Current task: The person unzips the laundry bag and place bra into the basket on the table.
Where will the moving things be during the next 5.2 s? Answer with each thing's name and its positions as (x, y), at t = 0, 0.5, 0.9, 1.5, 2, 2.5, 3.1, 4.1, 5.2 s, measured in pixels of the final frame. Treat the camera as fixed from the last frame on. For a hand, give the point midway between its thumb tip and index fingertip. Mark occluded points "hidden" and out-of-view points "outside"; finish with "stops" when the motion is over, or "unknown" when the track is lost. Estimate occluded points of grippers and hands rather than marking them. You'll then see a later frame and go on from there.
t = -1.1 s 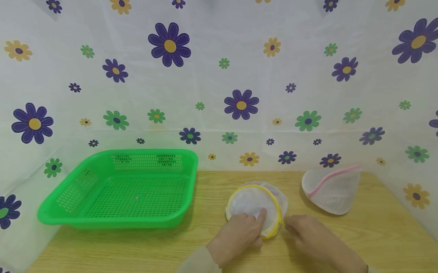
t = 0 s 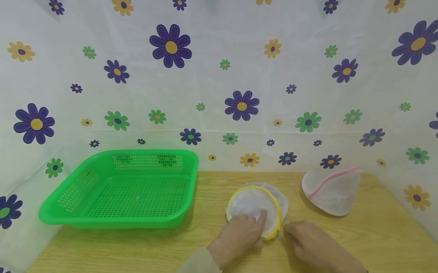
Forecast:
left hand: (252, 218) (251, 217) (258, 222) (246, 212) (247, 208) stops
right hand: (279, 233) (280, 235) (280, 222) (272, 205) (268, 202) (270, 202) (272, 204) (274, 210) (275, 214)

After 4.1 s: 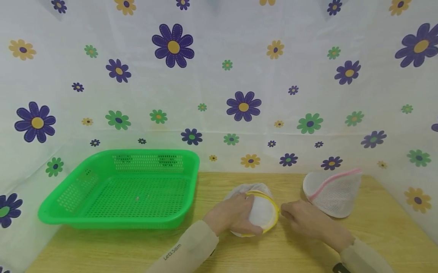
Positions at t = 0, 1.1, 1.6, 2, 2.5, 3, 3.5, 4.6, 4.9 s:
right hand: (275, 212) (276, 216) (277, 219) (276, 220) (278, 222) (278, 222) (276, 223) stops

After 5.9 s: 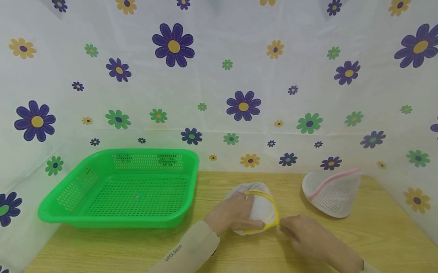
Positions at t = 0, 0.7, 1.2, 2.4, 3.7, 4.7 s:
right hand: (274, 228) (274, 228) (273, 229) (269, 232) (284, 221) (281, 225)

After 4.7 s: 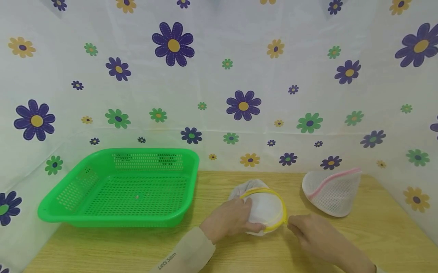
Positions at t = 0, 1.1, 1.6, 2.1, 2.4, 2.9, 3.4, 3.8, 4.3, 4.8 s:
right hand: (281, 225) (278, 230) (278, 232) (277, 233) (277, 235) (276, 236) (272, 237) (269, 235) (278, 227) (281, 226)

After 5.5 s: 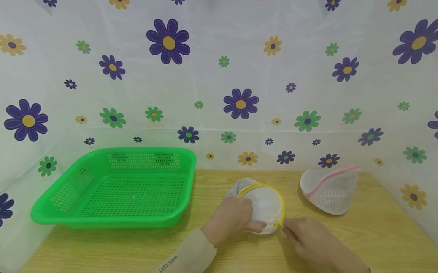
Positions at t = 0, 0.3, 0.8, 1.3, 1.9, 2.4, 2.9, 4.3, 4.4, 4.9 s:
round white mesh laundry bag with yellow zipper: (259, 206) (259, 205) (258, 207) (261, 208) (264, 208) (261, 198) (261, 197) (254, 194) (254, 194) (264, 203)
left hand: (245, 216) (245, 216) (245, 216) (243, 216) (243, 211) (241, 220) (236, 213) (239, 206) (238, 206) (235, 208)
right hand: (277, 229) (274, 230) (271, 233) (264, 241) (279, 215) (271, 208) (274, 193) (263, 193) (263, 195) (268, 194)

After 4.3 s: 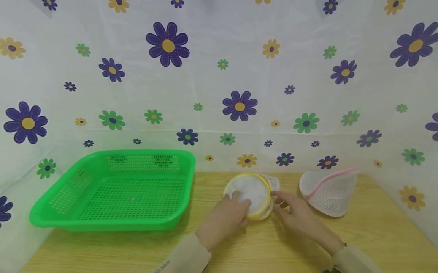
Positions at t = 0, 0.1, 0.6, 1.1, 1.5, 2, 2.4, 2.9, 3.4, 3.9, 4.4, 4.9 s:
round white mesh laundry bag with yellow zipper: (253, 196) (253, 196) (264, 205) (260, 207) (258, 207) stops
beige-pink bra: hidden hidden (265, 197) (265, 197) (265, 197) (265, 197) (265, 197) (267, 201) (266, 201) (273, 197) (277, 200) (281, 199)
left hand: (238, 208) (238, 208) (234, 210) (235, 193) (227, 197) (230, 212) (234, 210) (242, 218) (241, 219) (239, 218) (239, 218) (218, 220)
right hand: (262, 195) (262, 197) (267, 195) (259, 199) (266, 201) (270, 208) (268, 199) (260, 203) (261, 203) (268, 201) (275, 200) (281, 204)

